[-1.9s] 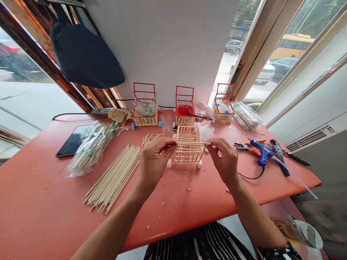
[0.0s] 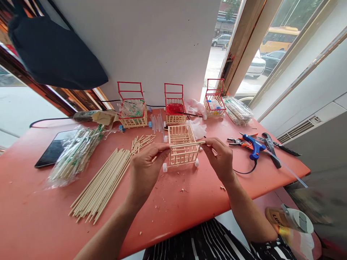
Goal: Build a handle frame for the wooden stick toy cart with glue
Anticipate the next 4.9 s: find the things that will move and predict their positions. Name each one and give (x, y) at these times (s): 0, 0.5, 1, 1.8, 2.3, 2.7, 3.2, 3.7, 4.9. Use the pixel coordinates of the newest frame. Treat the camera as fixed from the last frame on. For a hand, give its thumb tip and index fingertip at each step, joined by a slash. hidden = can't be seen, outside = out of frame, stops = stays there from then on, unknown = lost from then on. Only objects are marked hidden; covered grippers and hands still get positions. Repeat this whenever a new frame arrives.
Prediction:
small rectangular wooden stick handle frame: (187, 144) (189, 147) (190, 178) (189, 173) (186, 172) (187, 173) (193, 171) (189, 173) (190, 166)
left hand: (168, 150)/(172, 148) (167, 150)/(173, 149) (156, 192)/(174, 183) (185, 172)/(187, 173) (183, 171)/(185, 172) (183, 171)/(187, 172) (169, 172)/(172, 167) (176, 174)/(177, 175) (168, 166)/(171, 163)
right hand: (203, 144)/(199, 145) (206, 143)/(201, 142) (208, 167)/(201, 158) (190, 173)/(187, 173) (188, 174)/(185, 175) (188, 174)/(184, 176) (205, 163)/(203, 164) (202, 165)/(200, 166) (206, 159)/(211, 159)

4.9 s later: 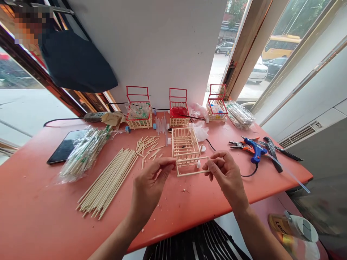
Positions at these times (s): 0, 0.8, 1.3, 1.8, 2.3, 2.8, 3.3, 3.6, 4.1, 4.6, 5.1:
small rectangular wooden stick handle frame: (192, 166) (189, 144) stops
left hand: (171, 165)/(175, 163) (172, 147)/(174, 149) stops
right hand: (208, 160)/(212, 160) (206, 141)/(202, 141) (204, 143)/(202, 143) stops

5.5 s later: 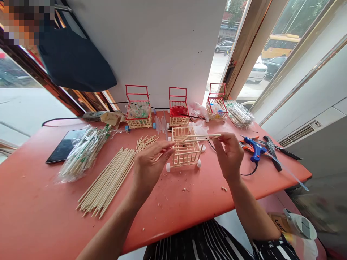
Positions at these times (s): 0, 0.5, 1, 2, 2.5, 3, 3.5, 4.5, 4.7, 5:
small rectangular wooden stick handle frame: (202, 138) (205, 173) (210, 172) (217, 148) (189, 126) (179, 131) (178, 133) stops
unpainted wooden stick cart with white wheels: (185, 148) (185, 148) (184, 149) (182, 171) (186, 174) stops
left hand: (172, 149)/(175, 144) (175, 156)/(174, 150) (173, 150)/(175, 150) (181, 139)/(180, 146) (195, 141)/(196, 149) (166, 136)/(170, 136) (169, 145)/(169, 143) stops
right hand: (215, 138)/(215, 138) (217, 167)/(215, 167) (219, 165)/(219, 166) (222, 147)/(224, 149) (200, 127)/(201, 129) (192, 129)/(193, 130) (192, 132)/(193, 133) (192, 135)/(193, 135) stops

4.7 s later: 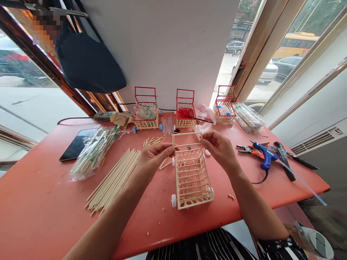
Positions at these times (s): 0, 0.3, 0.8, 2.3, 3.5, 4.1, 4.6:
small rectangular wooden stick handle frame: (187, 139) (187, 140) (188, 139) (221, 123) (217, 149) stops
blue hot glue gun: (267, 155) (267, 155) (267, 155) (267, 155) (267, 155) (272, 153) (249, 122)
left hand: (174, 147)/(176, 147) (175, 147)/(176, 147) (175, 148)/(177, 147) (179, 151)/(178, 147) (176, 154)/(175, 150) (176, 151)/(177, 150) (175, 149)/(177, 148)
right hand: (200, 140)/(201, 139) (201, 140)/(202, 140) (201, 141)/(202, 140) (231, 126)/(231, 127) (283, 164)/(279, 167) (267, 156)/(267, 158) (250, 137)/(237, 136)

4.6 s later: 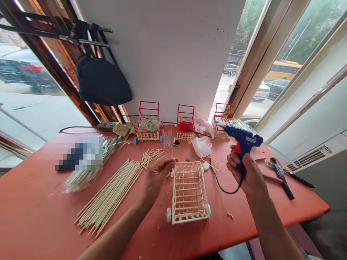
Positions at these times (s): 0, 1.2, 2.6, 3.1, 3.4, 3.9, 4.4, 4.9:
small rectangular wooden stick handle frame: (211, 163) (211, 163) (211, 163) (211, 163) (211, 163) (216, 163) (213, 158) (208, 152)
unpainted wooden stick cart with white wheels: (189, 191) (192, 184) (184, 186) (187, 191) stops
blue hot glue gun: (243, 139) (249, 151) (261, 163) (263, 170) (262, 173) stops
left hand: (174, 162)/(176, 160) (175, 153)/(175, 156) (176, 154)/(173, 155) (176, 161)/(176, 161) stops
right hand: (245, 153)/(233, 151) (251, 155)/(242, 155) (261, 166)/(254, 164) (259, 172)/(255, 176) (260, 179)/(262, 192) (225, 162)/(227, 168) unknown

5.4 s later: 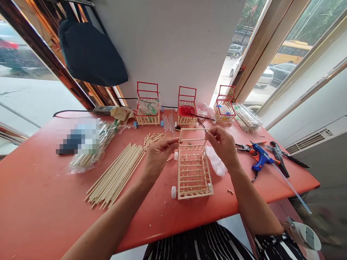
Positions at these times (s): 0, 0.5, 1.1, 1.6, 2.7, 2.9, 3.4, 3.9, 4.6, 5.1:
small rectangular wooden stick handle frame: (193, 134) (192, 135) (194, 136) (194, 135) (195, 135) (194, 135) (195, 135) (194, 137) (196, 132) (187, 141)
left hand: (179, 144)/(180, 139) (179, 143)/(180, 140) (180, 142)/(180, 141) (181, 143)/(181, 140) (181, 142)/(180, 140) (181, 143)/(179, 140) (181, 144)/(180, 140) (181, 144)/(180, 141) (179, 142)/(179, 137) (187, 148)/(193, 144)
right hand: (206, 133)/(209, 138) (205, 134)/(209, 139) (206, 137)/(204, 140) (207, 137)/(206, 142) (206, 137)/(205, 143) (206, 137)/(204, 143) (207, 136)/(204, 142) (207, 136)/(204, 142) (210, 136)/(207, 141) (202, 152)/(202, 153)

